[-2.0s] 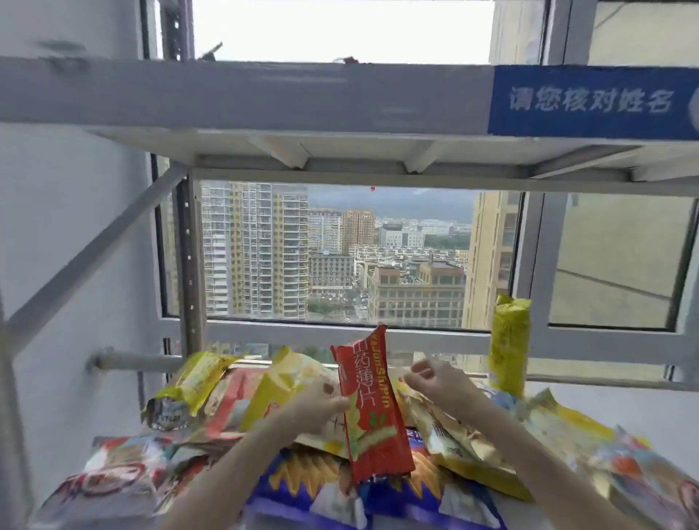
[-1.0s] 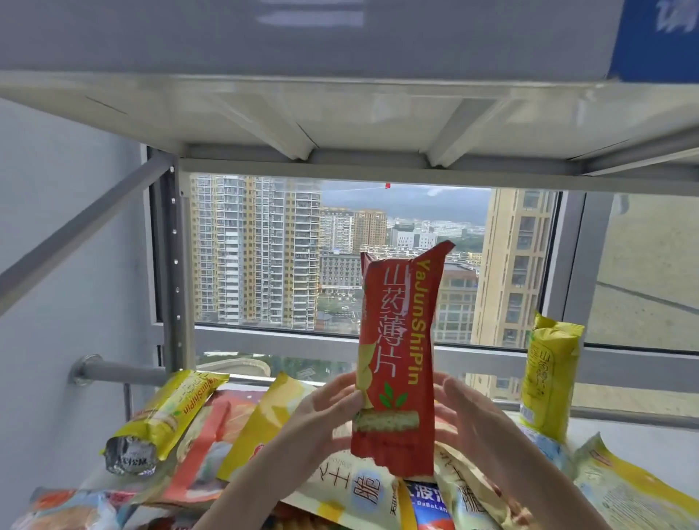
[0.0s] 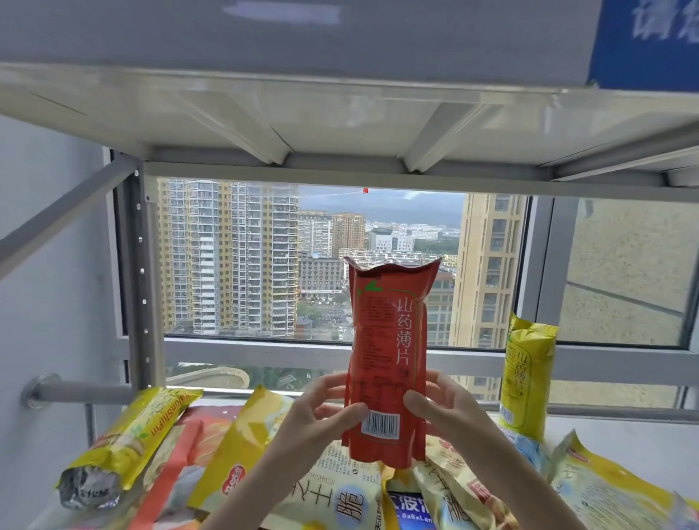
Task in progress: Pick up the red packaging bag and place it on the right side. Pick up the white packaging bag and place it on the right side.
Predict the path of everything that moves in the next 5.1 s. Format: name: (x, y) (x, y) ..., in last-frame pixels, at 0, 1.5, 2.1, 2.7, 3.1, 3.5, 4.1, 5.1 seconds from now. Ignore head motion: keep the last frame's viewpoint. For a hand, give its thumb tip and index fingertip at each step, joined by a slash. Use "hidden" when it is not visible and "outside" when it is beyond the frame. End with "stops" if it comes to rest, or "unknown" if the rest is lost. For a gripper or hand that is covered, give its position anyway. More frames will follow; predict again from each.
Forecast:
red yam chips bag: (388, 363) outside outside outside stops
left hand: (375, 420)/(367, 378) outside/(698, 410) outside outside outside outside outside/(681, 516) outside
right hand: (404, 405)/(393, 372) outside outside outside outside outside outside outside

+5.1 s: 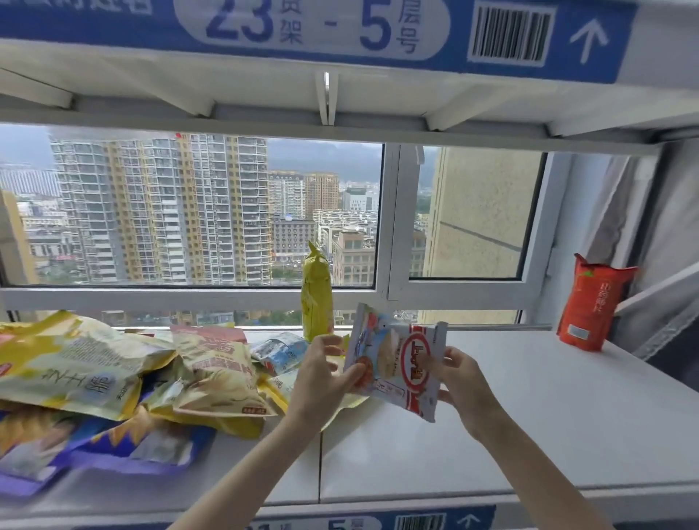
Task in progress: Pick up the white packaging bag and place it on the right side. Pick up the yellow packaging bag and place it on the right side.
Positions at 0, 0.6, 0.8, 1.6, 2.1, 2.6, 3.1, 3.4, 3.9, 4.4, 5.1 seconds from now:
small white and blue snack bag: (395, 361) (387, 339) (395, 348) (538, 364) (624, 360) (623, 371) (619, 360) stops
yellow cheese crisps bag: (284, 388) (284, 388) (284, 388) (284, 388) (284, 388) (284, 388) (284, 388) (284, 388) (336, 373) (359, 352) (410, 280)
left hand: (364, 358)/(345, 338) (365, 355)/(366, 337) (365, 362)/(366, 342) (488, 375)/(474, 345) (592, 358)/(575, 341) (597, 352)/(583, 341) (526, 338)/(512, 327) (399, 340)/(384, 332) (305, 368)/(287, 376) (344, 363)/(330, 373) (415, 321)/(389, 297)
right hand: (411, 357)/(415, 355) (430, 341)/(430, 323) (418, 357)/(408, 343) (556, 366)/(554, 363) (637, 361)/(638, 361) (640, 366)/(663, 352) (541, 329)/(535, 319) (437, 337)/(430, 329) (370, 378)/(380, 386) (382, 369)/(384, 372) (409, 301)/(414, 300)

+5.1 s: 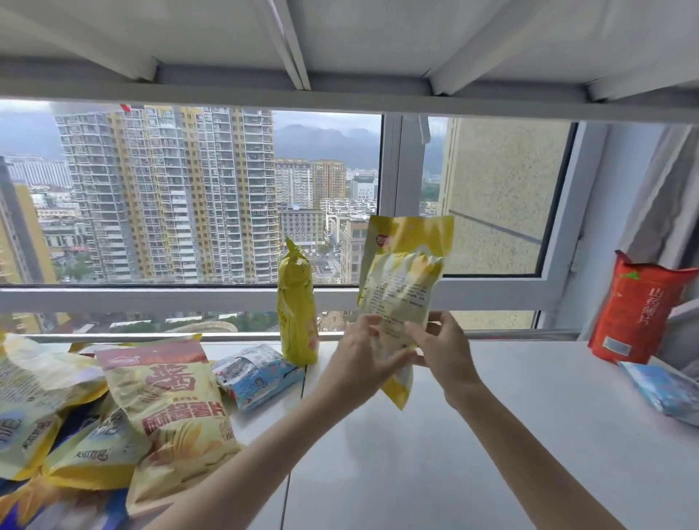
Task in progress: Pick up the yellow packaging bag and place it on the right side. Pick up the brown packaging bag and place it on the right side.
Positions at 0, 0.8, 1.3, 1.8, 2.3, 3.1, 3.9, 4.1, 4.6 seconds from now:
yellow cheese crisps bag: (401, 301) (394, 290) (426, 308) (565, 352) (583, 371) (589, 367) stops
brown sesame potato chips bag: (173, 415) (173, 415) (173, 415) (173, 415) (173, 415) (173, 415) (197, 337) (251, 321) (390, 295)
left hand: (412, 347)/(381, 311) (375, 337)/(381, 321) (390, 334)/(360, 294) (511, 368)/(492, 340) (521, 374)/(504, 354) (272, 376)/(252, 365) (175, 376)/(161, 356) (225, 355)/(214, 332) (417, 342)/(391, 314)
right hand: (405, 318)/(413, 316) (442, 334)/(417, 314) (449, 319)/(447, 317) (584, 345)/(598, 342) (605, 361)/(615, 359) (349, 350)/(345, 338) (224, 371)/(237, 358) (266, 355)/(267, 337) (387, 312)/(393, 313)

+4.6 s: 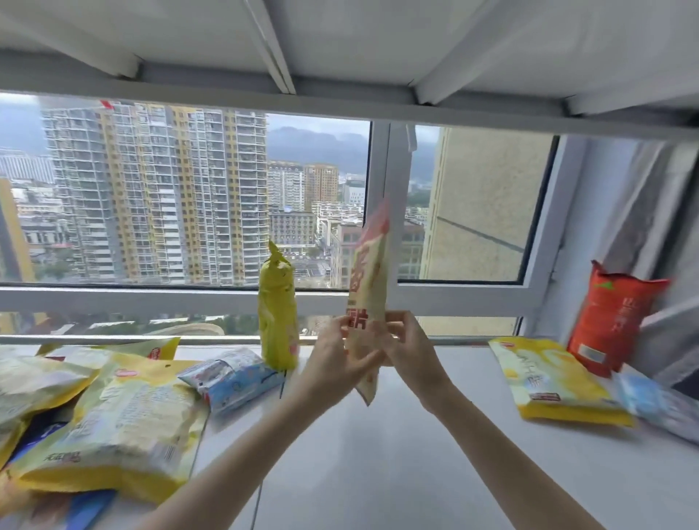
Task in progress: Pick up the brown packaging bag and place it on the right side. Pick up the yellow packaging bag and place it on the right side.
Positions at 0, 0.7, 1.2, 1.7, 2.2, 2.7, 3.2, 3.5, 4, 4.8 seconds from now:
brown sesame potato chips bag: (368, 301) (380, 293) (443, 294) (633, 389) (653, 464) stops
yellow cheese crisps bag: (120, 426) (120, 426) (120, 426) (120, 426) (120, 426) (120, 426) outside outside outside (70, 272)
left hand: (393, 348)/(370, 320) (380, 349)/(384, 329) (394, 339)/(374, 311) (563, 393)/(539, 364) (556, 396)/(534, 369) (221, 397)/(197, 384) (94, 433)/(42, 457) (57, 424)/(55, 398) (36, 393)/(16, 372) (207, 305)/(186, 284)
right hand: (365, 318)/(371, 319) (398, 340)/(383, 326) (456, 328)/(449, 325) (647, 397)/(654, 399) (586, 379)/(589, 355) (279, 386)/(275, 375) (164, 419)/(183, 428) (149, 415)/(181, 405) (118, 389)/(121, 356) (176, 359)/(177, 313)

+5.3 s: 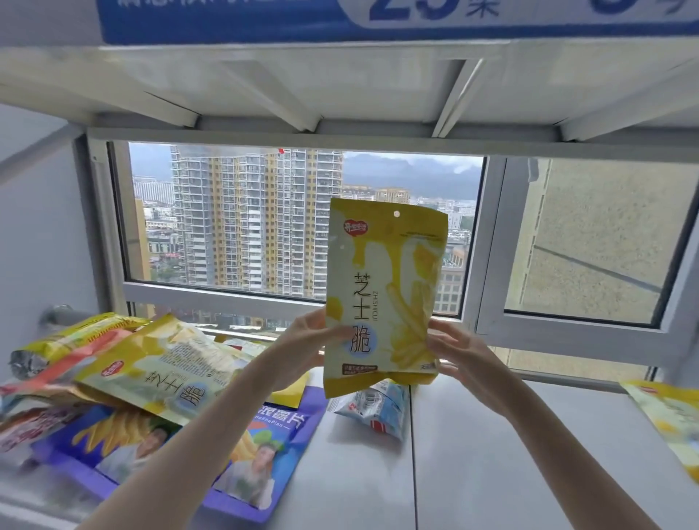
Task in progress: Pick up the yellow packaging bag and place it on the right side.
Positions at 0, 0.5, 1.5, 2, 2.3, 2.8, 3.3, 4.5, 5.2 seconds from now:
yellow cheese crisps bag: (383, 295) (391, 310) outside outside outside stops
tall yellow yam chips bag: (407, 324) (407, 324) (407, 324) (407, 324) (407, 324) (407, 324) (407, 324) (427, 283) (443, 295)
left hand: (356, 333)/(366, 316) (354, 345)/(366, 323) (696, 429)/(664, 383) outside outside (514, 382)/(495, 366) (377, 360)/(359, 343) (418, 322)/(425, 327) (441, 338)/(404, 319)
right hand: (426, 349)/(410, 323) (409, 356)/(410, 332) outside outside outside (585, 377)/(577, 360) (430, 363)/(437, 349) (454, 313)/(421, 311) (421, 318)/(444, 320)

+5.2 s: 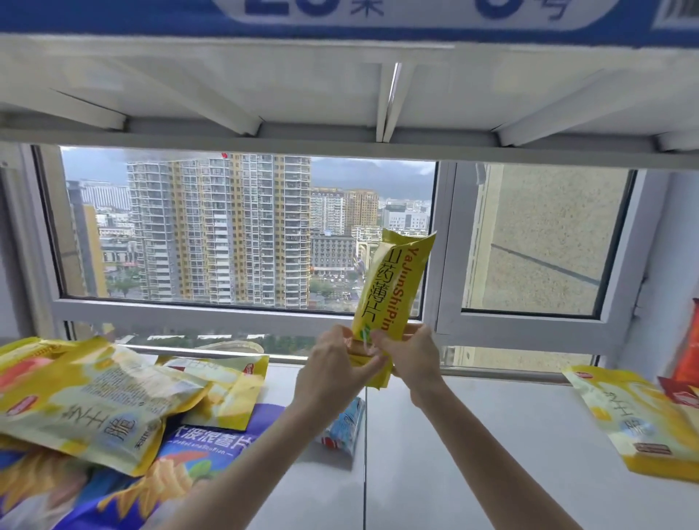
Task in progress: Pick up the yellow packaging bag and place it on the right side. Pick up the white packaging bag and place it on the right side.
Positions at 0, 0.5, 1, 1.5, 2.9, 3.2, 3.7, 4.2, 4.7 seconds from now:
tall yellow yam chips bag: (388, 304) (360, 300) (434, 319) (688, 400) (630, 450) stops
small white and blue snack bag: (344, 426) (344, 426) (344, 426) (344, 426) (344, 426) (344, 426) (326, 415) (360, 359) (352, 339)
left hand: (386, 348)/(351, 330) (368, 353)/(359, 339) (397, 371)/(378, 346) (533, 419)/(522, 398) (411, 392)/(398, 372) (295, 403)/(270, 402) (306, 409)/(289, 423) (330, 377)/(315, 357) (354, 362)/(340, 350)
right hand: (367, 328)/(392, 328) (391, 323)/(402, 311) (421, 361)/(425, 334) (657, 446)/(691, 425) (512, 389)/(519, 371) (384, 407)/(393, 404) (348, 413)/(357, 419) (371, 376)/(375, 364) (369, 346)/(357, 339)

